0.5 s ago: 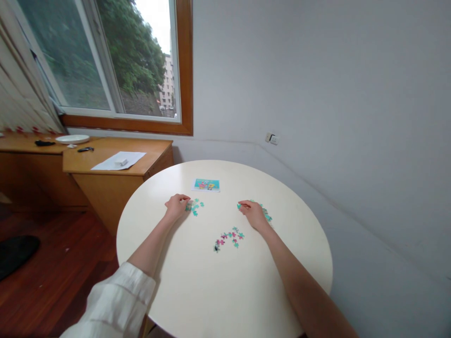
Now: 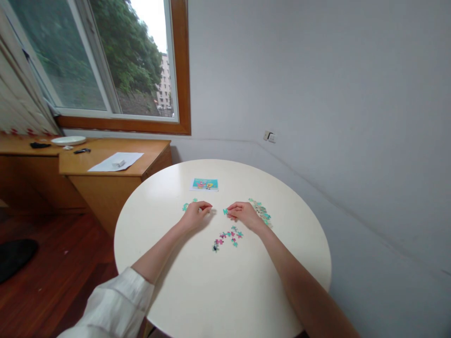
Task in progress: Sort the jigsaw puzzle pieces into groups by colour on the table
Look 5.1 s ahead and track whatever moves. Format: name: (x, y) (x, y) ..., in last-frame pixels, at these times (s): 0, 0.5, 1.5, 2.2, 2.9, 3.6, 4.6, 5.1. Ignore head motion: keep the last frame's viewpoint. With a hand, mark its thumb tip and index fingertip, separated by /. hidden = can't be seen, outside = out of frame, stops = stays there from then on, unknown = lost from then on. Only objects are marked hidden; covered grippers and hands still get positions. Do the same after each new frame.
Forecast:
teal puzzle piece: (225, 212) (219, 216) (199, 205) (199, 205) (200, 204) (200, 204) hidden hidden
grey-green patterned puzzle piece: hidden hidden hidden hidden hidden (234, 213) (225, 215) (221, 217)
left hand: (211, 208)/(213, 210) (216, 215)/(218, 218) (199, 207)/(200, 209) (196, 207)/(198, 210) (196, 205)/(196, 208) (196, 205)/(197, 209) (219, 213)/(219, 212) (221, 217)/(220, 219)
right hand: (226, 213)/(228, 211) (224, 214)/(226, 212) (250, 198)/(251, 199) (252, 205)/(251, 206) (245, 209)/(241, 209) (237, 214)/(236, 209) (225, 218)/(229, 216) (221, 223)/(225, 218)

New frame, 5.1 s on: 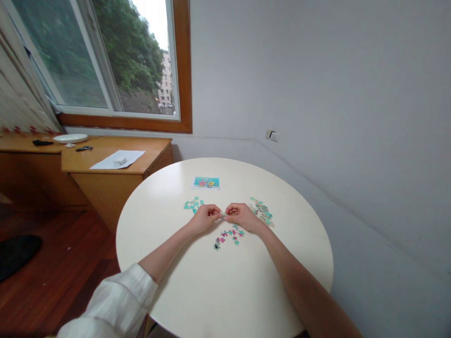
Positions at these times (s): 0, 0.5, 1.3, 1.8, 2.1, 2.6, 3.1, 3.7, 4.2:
grey-green patterned puzzle piece: (223, 215) (223, 220) (220, 222) (220, 227) stops
yellow patterned puzzle piece: hidden (232, 210) (234, 211) (237, 215) (243, 224) stops
left hand: (223, 215)/(221, 217) (223, 219)/(225, 220) (222, 222)/(222, 220) (216, 211)/(217, 216) (216, 211)/(216, 216) (212, 218)/(218, 219) stops
right hand: (223, 221)/(227, 216) (231, 212)/(233, 209) (232, 210)/(233, 209) (235, 213)/(236, 214) (242, 222)/(242, 221) (244, 211)/(244, 211) (242, 209)/(240, 207) stops

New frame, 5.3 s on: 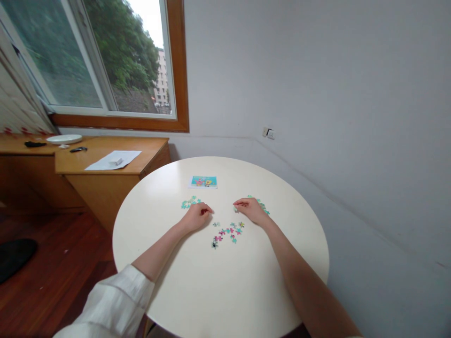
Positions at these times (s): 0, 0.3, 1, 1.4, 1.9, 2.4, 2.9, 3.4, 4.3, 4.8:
pale green puzzle piece: (235, 207) (232, 217) stops
teal puzzle piece: hidden hidden hidden hidden hidden hidden hidden hidden (245, 198) (219, 215)
left hand: (206, 213)/(213, 214) (207, 216)/(215, 218) (209, 219)/(216, 224) (210, 220)/(218, 226) (209, 220)/(218, 223) (209, 220)/(217, 222) (208, 220)/(216, 222) (209, 219)/(216, 221) (209, 218)/(216, 220) (215, 214)/(215, 218)
right hand: (234, 207)/(233, 207) (230, 216)/(229, 216) (231, 219)/(231, 215) (253, 198)/(250, 199) (248, 201)/(244, 198) (246, 201)/(244, 204) (246, 203)/(245, 203) (245, 210)/(243, 208) (245, 199)/(243, 194) (217, 217)/(218, 216)

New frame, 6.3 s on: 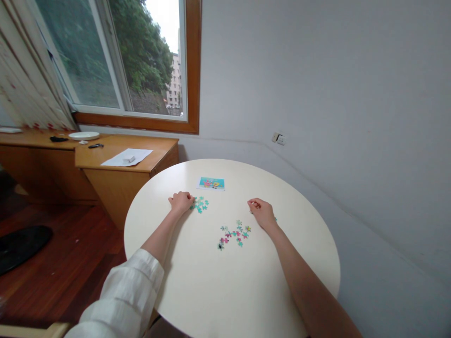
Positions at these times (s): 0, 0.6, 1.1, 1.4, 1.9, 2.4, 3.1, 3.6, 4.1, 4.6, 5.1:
turquoise patterned puzzle piece: hidden (253, 208) (253, 209) (249, 207) (245, 205) (245, 216) (247, 218) hidden hidden hidden (247, 221)
left hand: (193, 198)/(191, 202) (198, 198)/(199, 201) (199, 198)/(201, 201) (201, 197)/(204, 200) stops
right hand: (249, 203)/(248, 205) (257, 206)/(254, 207) (254, 211)/(253, 213) (249, 206)/(247, 209) (248, 206)/(241, 203) (247, 213)/(242, 216) (246, 219)/(248, 219) (241, 220)/(239, 217) (241, 222)/(240, 220) (237, 219)/(237, 220) (251, 207)/(250, 208)

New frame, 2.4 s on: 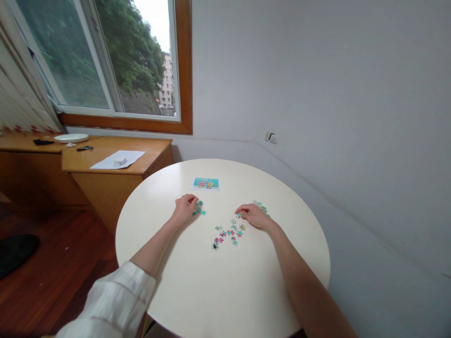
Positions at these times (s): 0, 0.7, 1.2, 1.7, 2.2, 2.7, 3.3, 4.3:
right hand: (240, 213)/(236, 216) (239, 218)/(242, 218) (235, 220)/(233, 216) (235, 222)/(233, 220) (230, 219)/(231, 220) (244, 206)/(243, 207) (234, 222)/(232, 221) (234, 221)/(233, 220)

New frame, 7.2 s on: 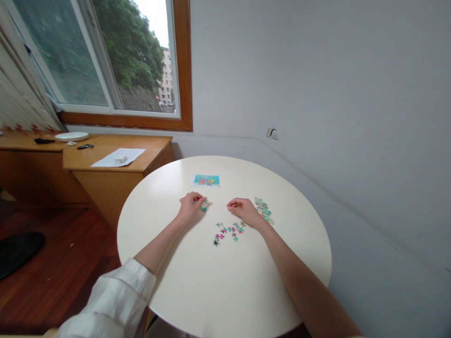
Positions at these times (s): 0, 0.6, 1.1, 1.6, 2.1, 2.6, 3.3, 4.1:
dark multicoloured puzzle piece: hidden hidden hidden hidden (257, 200) (253, 198) (234, 209) (231, 215)
right hand: (227, 209)/(227, 208) (227, 209)/(227, 210) (228, 209)/(228, 210) (259, 201)/(258, 200) (259, 203)/(258, 204) (254, 196)/(251, 197) (234, 208)/(232, 209) (244, 199)/(241, 198)

